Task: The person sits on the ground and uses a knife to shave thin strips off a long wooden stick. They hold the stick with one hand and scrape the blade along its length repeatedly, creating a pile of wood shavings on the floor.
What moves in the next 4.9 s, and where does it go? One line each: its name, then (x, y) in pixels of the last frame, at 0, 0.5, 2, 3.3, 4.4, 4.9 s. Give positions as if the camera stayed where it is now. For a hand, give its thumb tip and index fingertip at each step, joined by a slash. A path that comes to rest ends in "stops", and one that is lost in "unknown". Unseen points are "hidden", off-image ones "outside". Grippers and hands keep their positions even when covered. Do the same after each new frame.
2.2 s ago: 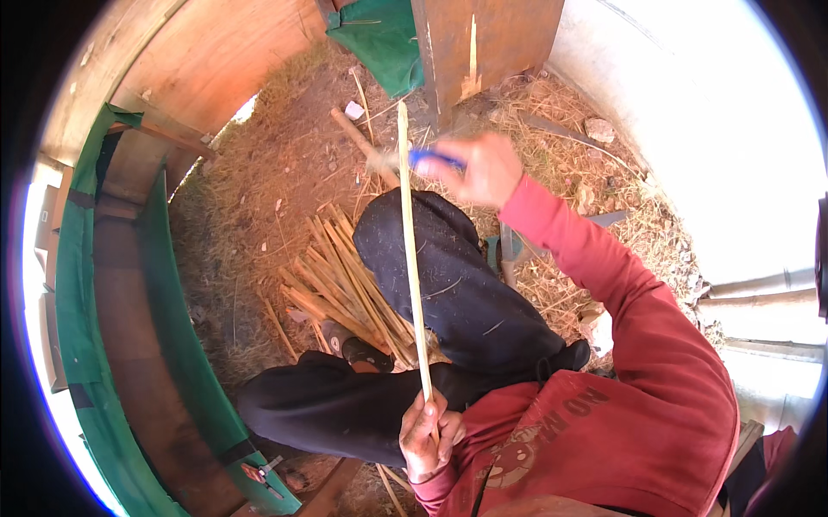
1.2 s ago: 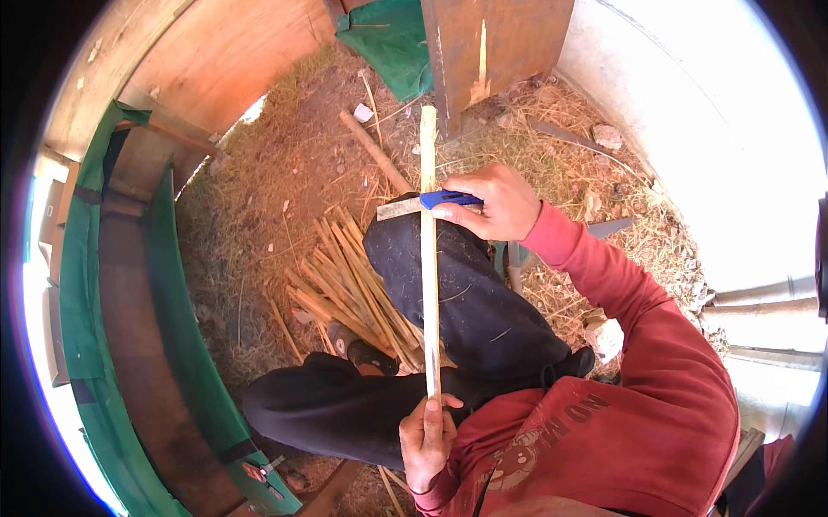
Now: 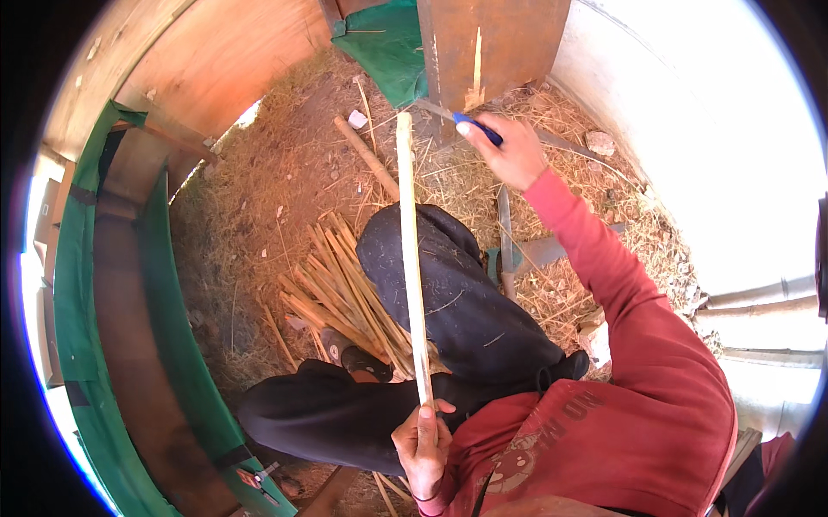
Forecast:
long pale wooden stick: (411, 265) (414, 264) (410, 262) (412, 261) (421, 260) (443, 286)
blue utility knife: (462, 120) (434, 200) (432, 168) (434, 158) (443, 140) (516, 43)
left hand: (422, 407)/(451, 412) (428, 405)/(444, 400) (422, 409)/(444, 406) (406, 410)/(438, 438) (411, 406)/(424, 440) (420, 434)/(434, 464)
right hand: (461, 134)/(473, 136) (441, 217)/(452, 200) (434, 189)/(445, 174) (436, 173)/(443, 162) (440, 147)/(440, 152) (495, 49)/(516, 57)

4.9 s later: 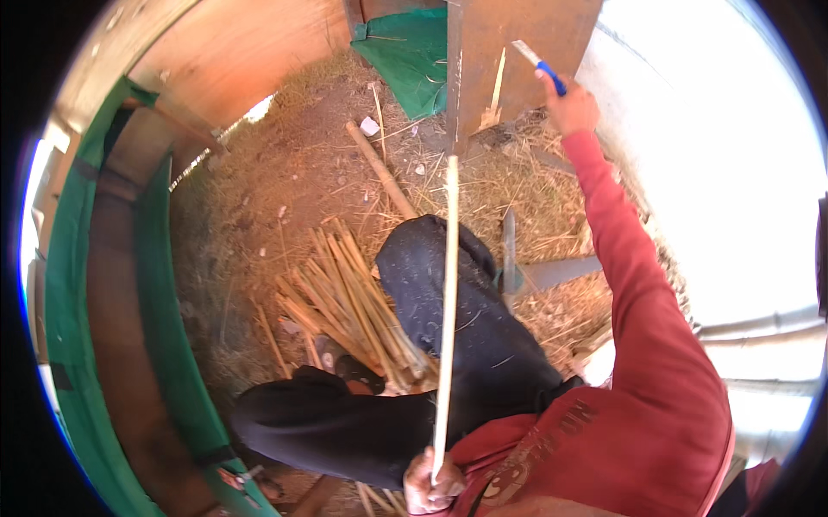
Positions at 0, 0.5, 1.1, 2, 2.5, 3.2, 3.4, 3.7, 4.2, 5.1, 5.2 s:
long pale wooden stick: (450, 304) (433, 279) (443, 284) (436, 282) (444, 282) (442, 280) (440, 283) (438, 283) (439, 282) (427, 260) (427, 257)
blue utility knife: (543, 69) (456, 224) (469, 199) (478, 176) (500, 183) (472, 208) (470, 221) (466, 199) (529, 92) (451, 230) (452, 223)
left hand: (416, 449)/(429, 478) (425, 424)/(455, 437) (432, 426)/(455, 439) (438, 429)/(453, 438) (444, 428)/(446, 426) (445, 425)/(448, 425) (446, 425)/(451, 428) (445, 430)/(448, 431) (443, 426)/(442, 423) (436, 396)/(444, 388) (435, 389)/(445, 384)
right hand: (522, 72)/(540, 82) (462, 242)/(471, 225) (474, 214)/(480, 204) (476, 195)/(488, 186) (500, 202)/(503, 192) (474, 222)/(483, 206) (471, 237)/(479, 221) (472, 199)/(482, 187) (525, 105)/(532, 114) (457, 245)/(470, 230) (454, 240)/(466, 223)

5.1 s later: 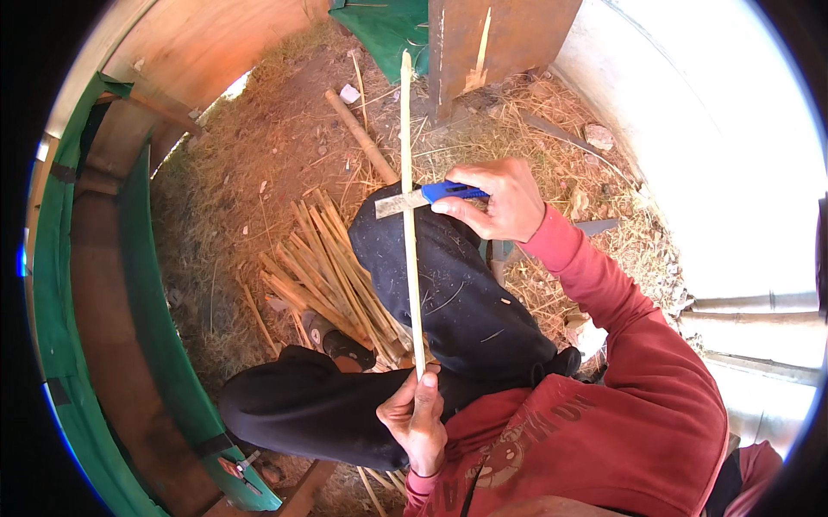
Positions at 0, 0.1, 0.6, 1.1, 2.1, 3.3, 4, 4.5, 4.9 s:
blue utility knife: (433, 193) (434, 185) (460, 169) (439, 194) (442, 156) (456, 156) (436, 116) (453, 155) (536, 45)
left hand: (425, 372)/(434, 363) (424, 366)/(434, 359) (417, 375)/(445, 376) (419, 372)/(448, 375) (419, 380)/(441, 383) (418, 387)/(438, 387) (404, 381)/(436, 385) (402, 387)/(436, 396) (408, 396)/(438, 406)
right hand: (441, 208)/(455, 192) (437, 203)/(450, 185) (463, 187)/(472, 174) (446, 210)/(458, 196) (446, 170)/(454, 159) (461, 170)/(469, 165) (438, 136)/(455, 116) (461, 171)/(468, 161) (531, 54)/(541, 62)

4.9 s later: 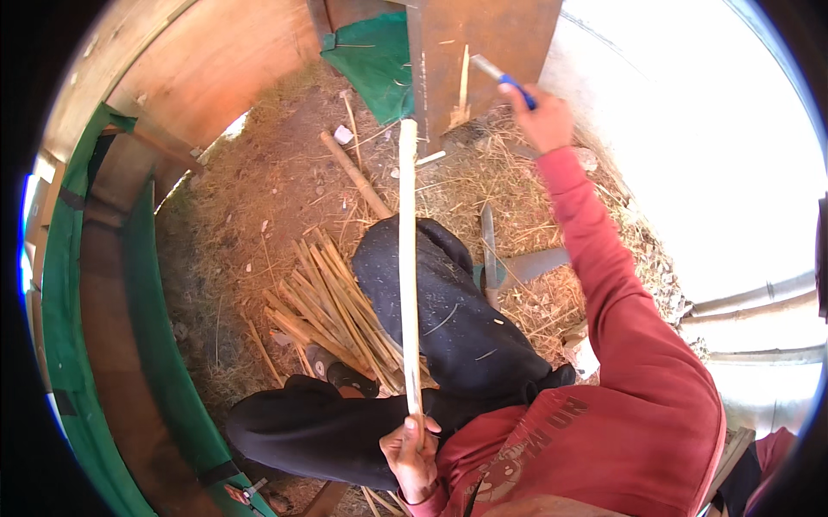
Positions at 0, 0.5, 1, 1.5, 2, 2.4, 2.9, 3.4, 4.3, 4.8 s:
long pale wooden stick: (408, 271) (407, 269) (405, 267) (383, 270) (391, 279) (389, 274) (400, 271) (396, 269) (422, 269) (404, 261)
blue utility knife: (506, 81) (436, 183) (432, 197) (434, 176) (487, 79) (414, 186) (445, 151) (444, 138) (472, 126) (432, 192)
left hand: (405, 418)/(435, 428) (413, 415)/(435, 420) (409, 414)/(435, 419) (394, 416)/(430, 428) (395, 419)/(427, 433) (400, 416)/(428, 430) (402, 415)/(432, 431) (399, 415)/(431, 433) (408, 410)/(435, 417) (428, 407)/(430, 405)
right hand: (502, 91)/(513, 97) (438, 200)/(449, 184) (439, 210)/(445, 198) (436, 193)/(442, 184) (485, 89)/(497, 99) (419, 198)/(429, 183) (447, 163)/(455, 160) (447, 149)/(456, 151) (473, 137)/(478, 138) (438, 206)/(441, 197)

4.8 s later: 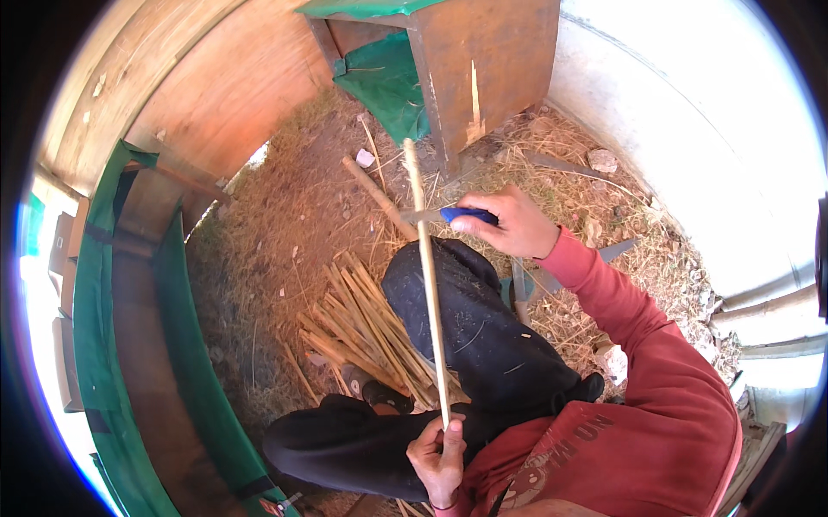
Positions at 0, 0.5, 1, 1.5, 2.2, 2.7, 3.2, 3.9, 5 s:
blue utility knife: (450, 215) (433, 221) (435, 164) (435, 259) (507, 99) (453, 294) (449, 229) (458, 178) (451, 238)
left hand: (456, 421)/(459, 418) (449, 411)/(445, 403) (445, 416)/(441, 407) (448, 414)/(437, 402) (453, 426)/(449, 417) (448, 412)/(448, 400) (448, 413)/(461, 409) (449, 417)/(469, 424) (458, 413)/(463, 405)
right hand: (457, 229)/(460, 219) (439, 237)/(448, 218) (439, 180)/(451, 163) (445, 274)/(450, 254) (499, 116)/(513, 123) (466, 309)/(468, 279) (455, 250)/(465, 231) (461, 201)/(472, 191) (460, 252)/(459, 232)

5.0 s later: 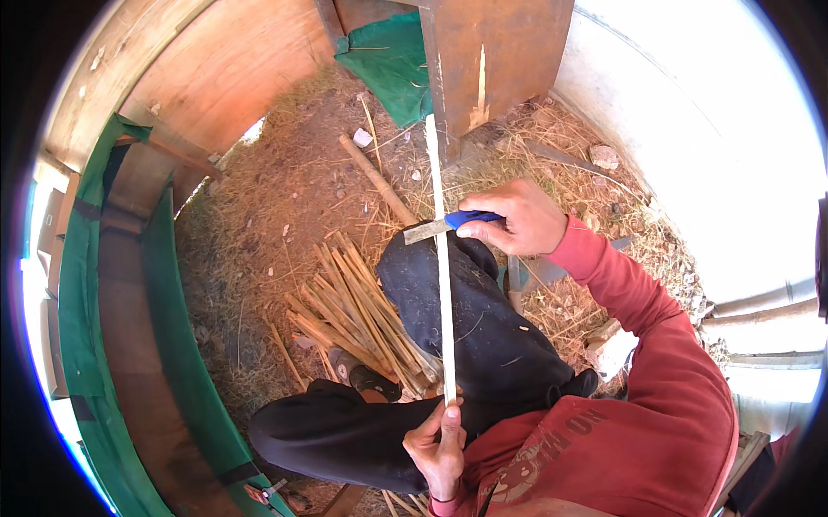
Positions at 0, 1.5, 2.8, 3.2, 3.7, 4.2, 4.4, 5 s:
long pale wooden stick: (444, 265) (414, 260) (410, 266) (411, 267) (323, 280) (361, 275) stops
blue utility knife: (454, 221) (440, 168) (411, 151) (445, 106) (534, 241) (534, 261) stops
machete: (514, 275) (514, 275) (514, 275) (514, 275) (514, 275) (519, 256) (484, 223) (345, 237)
left hand: (452, 405)/(457, 397) (428, 408)/(449, 405) (427, 415)/(447, 414) (425, 416)/(449, 420) (385, 414)/(400, 418) (408, 400)/(422, 406) (405, 401)/(422, 407) (392, 395)/(415, 408)
right hand: (462, 237)/(461, 216) (454, 181)/(455, 163) (427, 166)/(426, 138) (453, 119)/(446, 90) (529, 255)/(535, 247) (514, 288)/(522, 283) (526, 277)/(533, 270) (456, 202)/(466, 180)

